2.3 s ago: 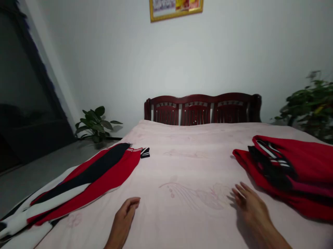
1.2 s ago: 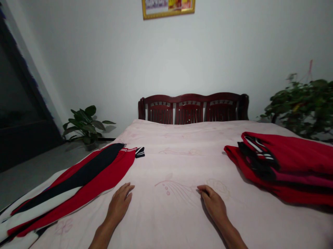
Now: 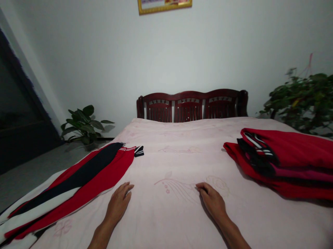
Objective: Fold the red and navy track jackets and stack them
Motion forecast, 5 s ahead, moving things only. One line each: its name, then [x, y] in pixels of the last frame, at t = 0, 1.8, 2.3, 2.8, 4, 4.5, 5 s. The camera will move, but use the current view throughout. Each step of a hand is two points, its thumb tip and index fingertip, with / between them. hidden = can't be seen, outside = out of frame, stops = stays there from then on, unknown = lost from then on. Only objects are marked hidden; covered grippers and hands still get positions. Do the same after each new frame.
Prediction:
red and navy track jacket: [76, 183] [80, 180] [170, 213] [170, 219] [184, 187] [203, 188] [197, 170]
left hand: [129, 192]/[133, 186] [58, 166]/[61, 171] [171, 248]/[175, 245] outside [145, 190]/[140, 172] [140, 182]/[146, 180] [139, 166]/[143, 161]
right hand: [201, 188]/[197, 187] [201, 188]/[197, 186] [193, 176]/[185, 182] [176, 188]/[173, 186] [221, 173]/[218, 173] unknown

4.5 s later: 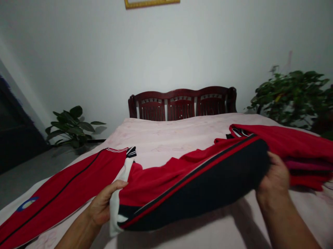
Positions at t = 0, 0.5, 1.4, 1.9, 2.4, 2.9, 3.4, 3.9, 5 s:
red and navy track jacket: [193, 185] [188, 168] [186, 169] [171, 180] [173, 184] [171, 186] [174, 188] [175, 191] [184, 195]
left hand: [129, 186]/[135, 183] [128, 168]/[133, 163] [141, 163]/[140, 165] [127, 180]/[125, 178] [119, 188]/[114, 179] [117, 190]/[112, 179] [114, 187]/[116, 180] [139, 167]/[137, 165] [152, 205]/[165, 198]

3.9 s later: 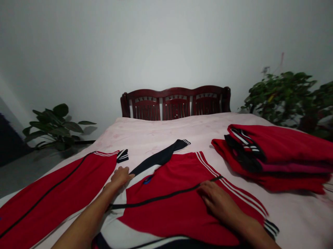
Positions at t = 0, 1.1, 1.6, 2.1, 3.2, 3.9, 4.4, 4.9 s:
red and navy track jacket: [172, 201] [182, 206] [182, 204] [173, 198] [171, 190] [166, 182] [166, 195] [171, 202]
left hand: [132, 173]/[130, 171] [146, 222]/[161, 212] [133, 197]/[137, 198] [121, 170]/[118, 170] [125, 229]/[135, 208] [119, 207]/[123, 196] [106, 220]/[114, 216] [131, 209]/[136, 204]
right hand: [206, 194]/[199, 194] [202, 163]/[201, 159] [243, 173]/[242, 166] [194, 159]/[197, 157] [237, 225]/[227, 198] [208, 178]/[202, 170] [237, 219]/[228, 219] [210, 216]/[197, 213]

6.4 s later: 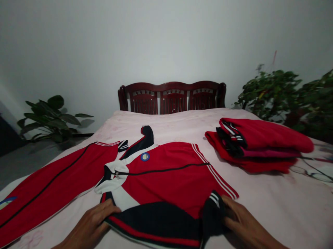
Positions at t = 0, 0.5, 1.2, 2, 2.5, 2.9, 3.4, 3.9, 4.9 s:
red and navy track jacket: [164, 190] [160, 170] [162, 170] [161, 170] [161, 170] [167, 189] [167, 188] [168, 186] [163, 194]
left hand: [115, 219]/[122, 215] [123, 172]/[127, 171] [115, 183]/[117, 183] [107, 189]/[107, 190] [116, 192]/[127, 188] [109, 220]/[114, 221] [156, 169]/[155, 162] [135, 160]/[132, 155] [129, 172]/[127, 175]
right hand: [226, 221]/[211, 204] [192, 153]/[193, 153] [201, 153]/[201, 155] [218, 167]/[217, 160] [207, 169]/[209, 170] [232, 188]/[229, 182] [164, 169]/[164, 159] [194, 156]/[193, 153] [196, 169]/[191, 170]

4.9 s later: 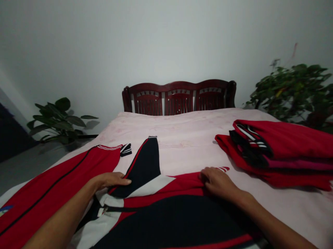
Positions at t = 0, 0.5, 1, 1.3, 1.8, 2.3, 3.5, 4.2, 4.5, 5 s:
red and navy track jacket: [169, 211] [170, 211] [169, 210] [169, 210] [170, 212] [169, 213] [172, 215] [174, 216] [175, 214] [176, 202]
left hand: [131, 183]/[129, 186] [130, 178]/[133, 180] [128, 181]/[132, 182] [127, 184]/[131, 184] [126, 195]/[131, 193] [126, 196]/[128, 196] [138, 191]/[132, 193] [141, 204]/[148, 191] [121, 197]/[124, 186] [121, 171]/[119, 175]
right hand: [208, 181]/[202, 182] [174, 173]/[171, 171] [151, 160]/[150, 163] [163, 156]/[159, 156] [196, 157]/[192, 150] [220, 182]/[219, 171] [221, 177]/[215, 172] [207, 178]/[205, 166] [209, 175]/[211, 167] [213, 168]/[219, 170]

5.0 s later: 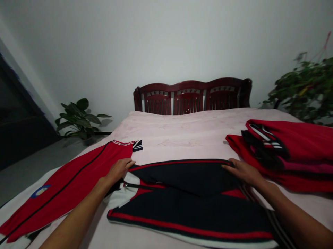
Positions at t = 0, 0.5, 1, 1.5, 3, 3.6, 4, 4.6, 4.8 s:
left hand: [134, 164]/[133, 168] [140, 173]/[142, 170] [145, 167]/[150, 164] [158, 180]/[162, 173] [167, 170]/[171, 170] [167, 189]/[173, 177] [162, 183]/[168, 173] [155, 177]/[155, 167] [156, 177]/[156, 169]
right hand: [223, 167]/[229, 170] [222, 171]/[222, 162] [223, 172]/[226, 163] [212, 184]/[208, 175] [180, 176]/[181, 183] [190, 205]/[184, 198] [208, 178]/[210, 167] [219, 184]/[219, 172] [208, 194]/[206, 182]

